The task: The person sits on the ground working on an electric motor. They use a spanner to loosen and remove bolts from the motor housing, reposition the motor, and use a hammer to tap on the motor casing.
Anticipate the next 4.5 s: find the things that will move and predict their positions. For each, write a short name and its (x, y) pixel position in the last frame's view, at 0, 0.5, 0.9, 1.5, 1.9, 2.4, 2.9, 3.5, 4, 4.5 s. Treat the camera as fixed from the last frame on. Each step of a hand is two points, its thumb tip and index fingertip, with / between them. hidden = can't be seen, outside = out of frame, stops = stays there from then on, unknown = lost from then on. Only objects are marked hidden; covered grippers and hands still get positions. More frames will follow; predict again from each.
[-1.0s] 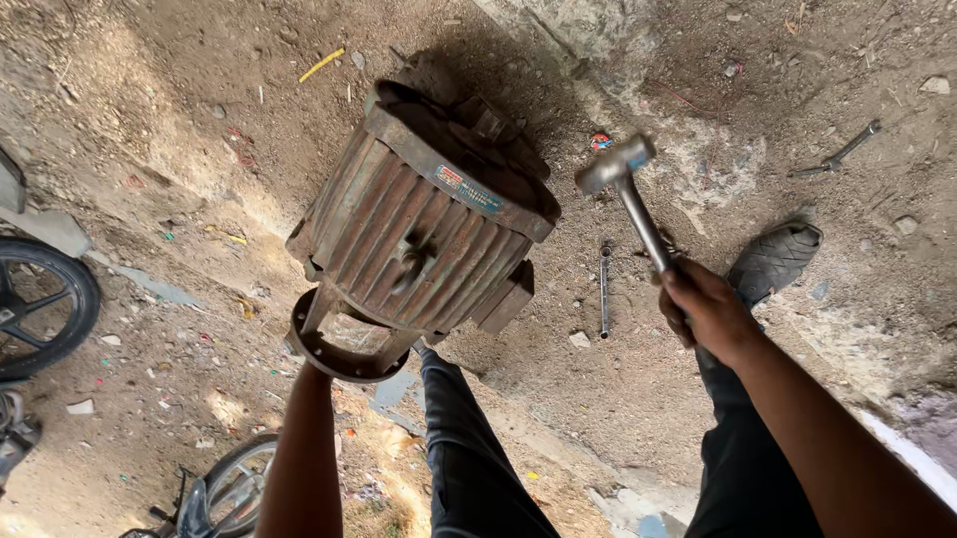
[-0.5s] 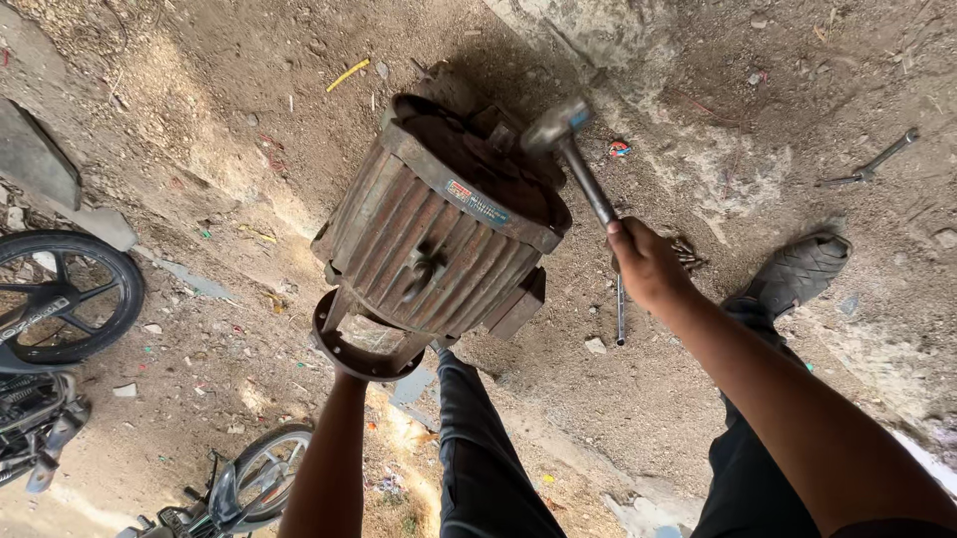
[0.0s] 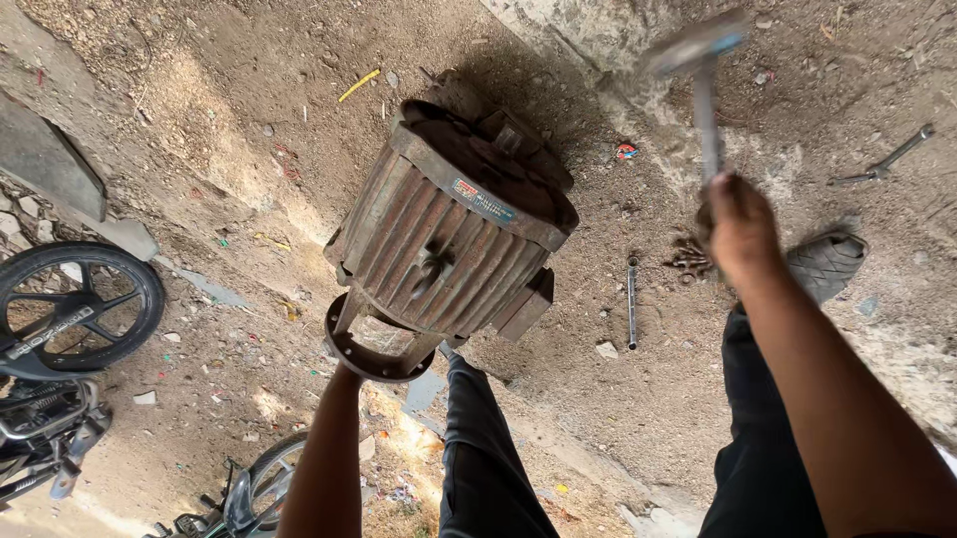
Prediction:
metal sledge hammer with blue mark: (707, 120) (772, 121) (583, 185) (636, 157) (590, 165) (665, 146) (609, 142) (587, 165) (621, 159) (560, 157)
left hand: (374, 308)/(385, 300) (361, 297)/(382, 295) (364, 326)/(383, 314) (349, 314)/(383, 305) (348, 314)/(388, 305) (351, 304)/(383, 302) (351, 301)/(380, 298) (353, 302)/(377, 300) (380, 324)/(375, 315) (355, 292)/(374, 288)
right hand: (716, 180)/(699, 205) (761, 179)/(738, 205) (612, 226)/(616, 248) (646, 198)/(639, 224) (610, 191)/(620, 213) (683, 179)/(669, 210) (614, 185)/(610, 214) (622, 182)/(622, 200) (654, 205)/(652, 230) (599, 206)/(608, 228)

